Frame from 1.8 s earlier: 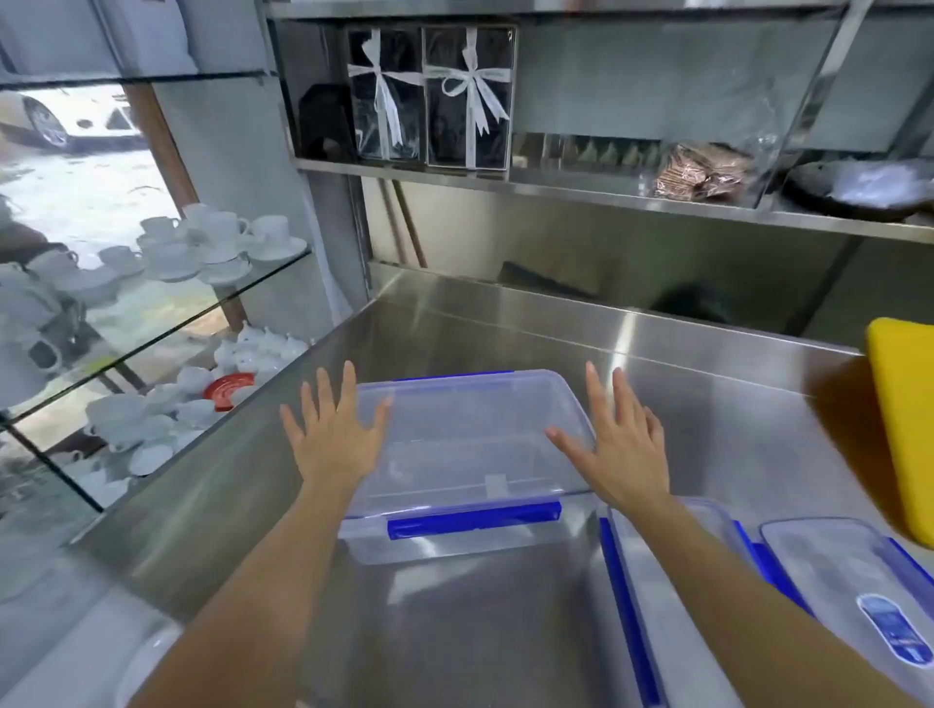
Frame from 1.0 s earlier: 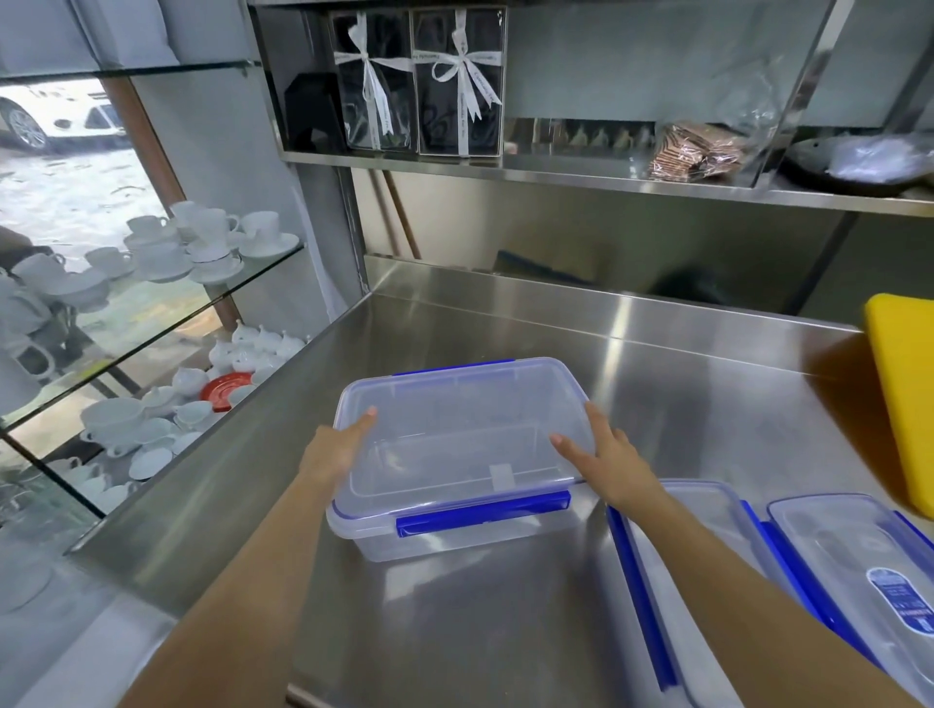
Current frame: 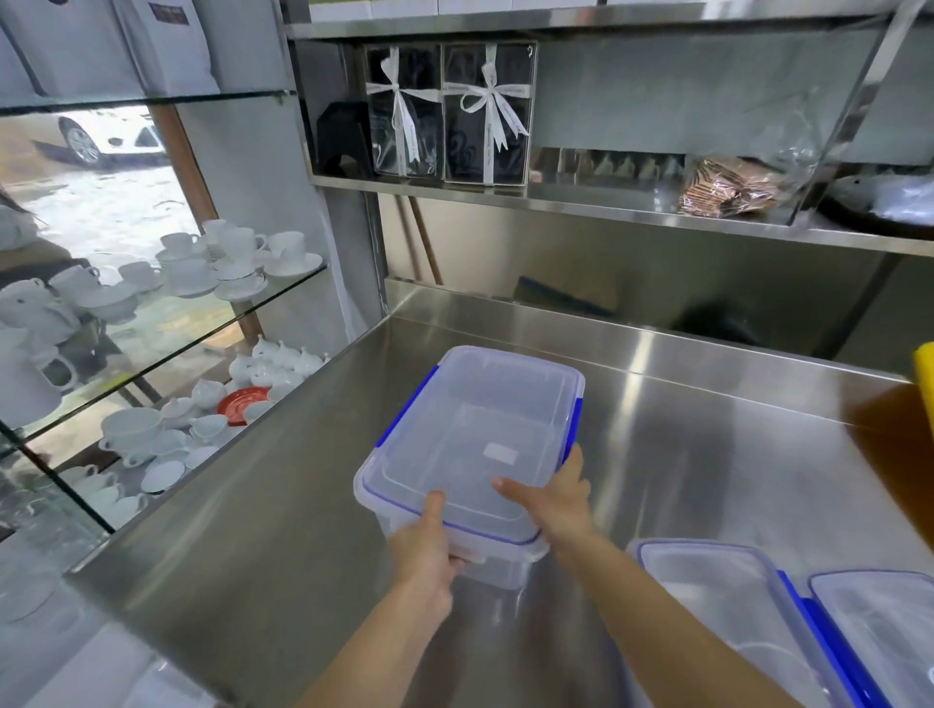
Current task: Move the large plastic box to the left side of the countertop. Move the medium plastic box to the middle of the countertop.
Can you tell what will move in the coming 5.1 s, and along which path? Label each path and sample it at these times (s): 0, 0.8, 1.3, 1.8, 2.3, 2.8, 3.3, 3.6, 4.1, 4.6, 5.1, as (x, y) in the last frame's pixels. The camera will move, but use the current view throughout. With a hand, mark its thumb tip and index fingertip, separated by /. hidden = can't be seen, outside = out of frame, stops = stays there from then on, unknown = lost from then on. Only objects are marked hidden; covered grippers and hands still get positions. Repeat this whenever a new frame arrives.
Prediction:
large clear plastic box with blue clips: (476, 453) (485, 396) (489, 359) (484, 361) stops
small plain clear plastic box with blue clips: (730, 635) (730, 635) (730, 635) (730, 635) (730, 635) (690, 635) (690, 636) (688, 587) (650, 445) (642, 384) (648, 385)
left hand: (443, 487)/(447, 492) (468, 454)/(452, 397) (477, 403)/(462, 361) (478, 402)/(465, 361) (656, 534)/(573, 486) (668, 558)/(642, 541) outside/(647, 555) (669, 677)/(654, 524) (641, 477)/(612, 433) (616, 410)/(612, 377) (701, 472)/(671, 432)
right hand: (489, 475)/(552, 441) (494, 467)/(536, 379) (500, 413)/(538, 350) (498, 414)/(535, 377) (669, 515)/(714, 466) (742, 602)/(781, 560) outside/(751, 576) (741, 680)/(731, 543) (656, 517)/(683, 447) (653, 429)/(671, 386) (719, 474)/(747, 424)

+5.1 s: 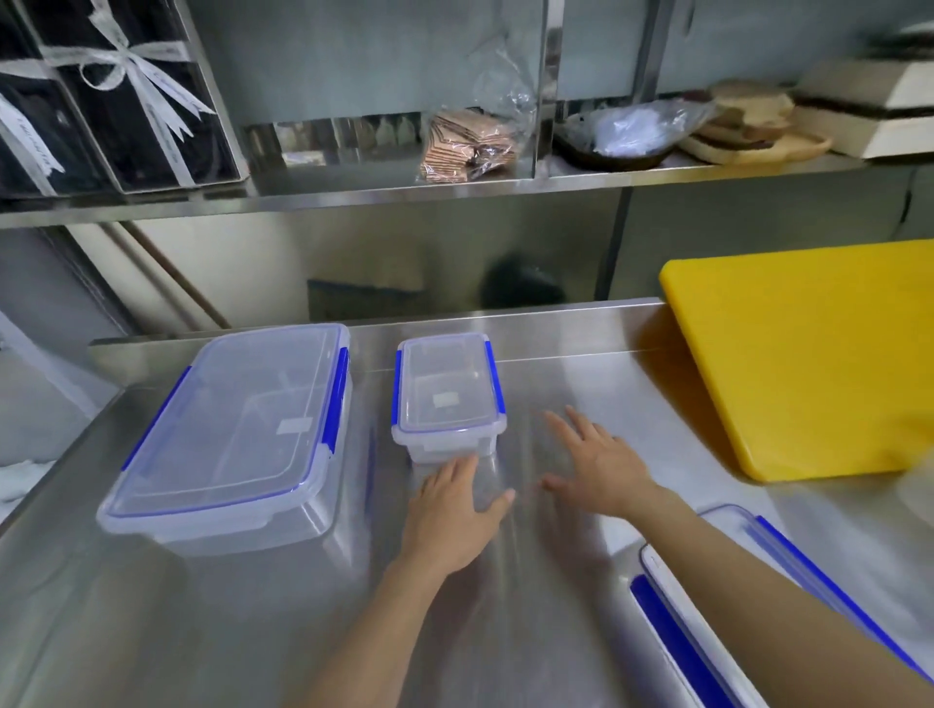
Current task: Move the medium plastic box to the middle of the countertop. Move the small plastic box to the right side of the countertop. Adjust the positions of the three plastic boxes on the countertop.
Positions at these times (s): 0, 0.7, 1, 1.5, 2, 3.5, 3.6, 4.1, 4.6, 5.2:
small plain clear plastic box with blue clips: (447, 393) (447, 393) (447, 393) (447, 393) (447, 393) (447, 393) (447, 393) (456, 384) (485, 381) (482, 387)
clear plastic box with blue label on lid: (773, 628) (733, 624) (704, 599) (698, 591) (614, 449) (620, 369) (647, 375) stops
left hand: (512, 485)/(477, 441) (756, 689)/(693, 648) (672, 602)/(652, 592) outside/(691, 561) (646, 525)/(601, 432) (545, 368)/(518, 339) (494, 365)/(464, 345) (446, 392)/(412, 385) (471, 390)/(429, 377) (212, 425)/(164, 432)
right hand: (531, 473)/(544, 404) (746, 562)/(774, 539) (735, 547)/(782, 537) outside/(744, 539) (676, 512)/(647, 411) (604, 378)/(610, 341) (577, 383)/(585, 344) (462, 426)/(487, 368) (493, 424)/(514, 370) (326, 464)/(347, 399)

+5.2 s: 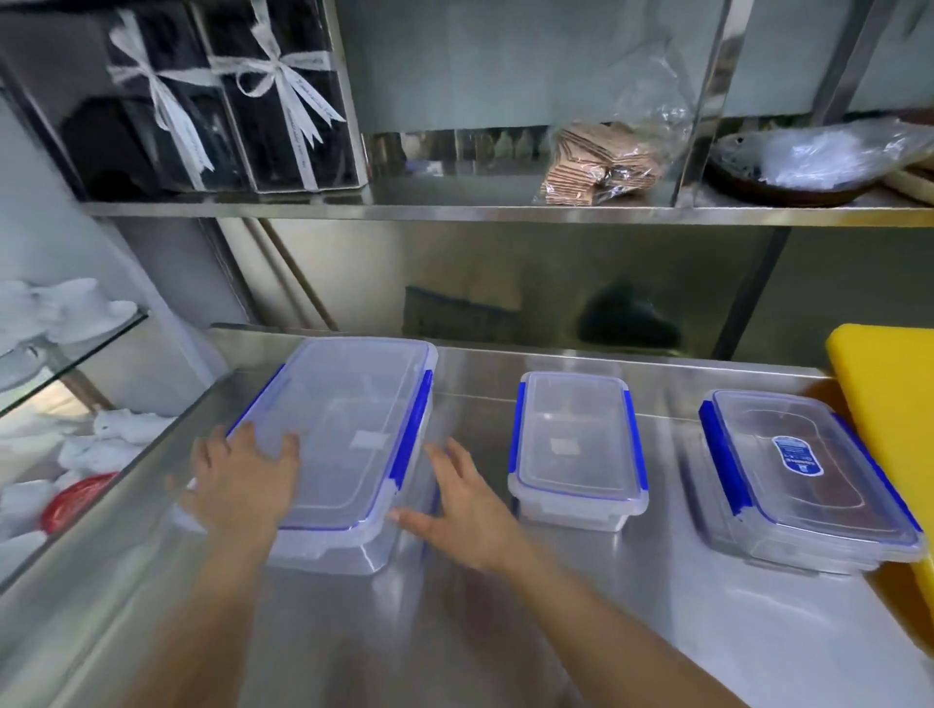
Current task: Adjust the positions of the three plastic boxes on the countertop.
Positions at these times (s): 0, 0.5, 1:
left hand: (288, 436)/(246, 432) (272, 457)/(229, 447) (275, 457)/(232, 444)
right hand: (388, 511)/(422, 436) (333, 536)/(385, 450) (353, 533)/(399, 453)

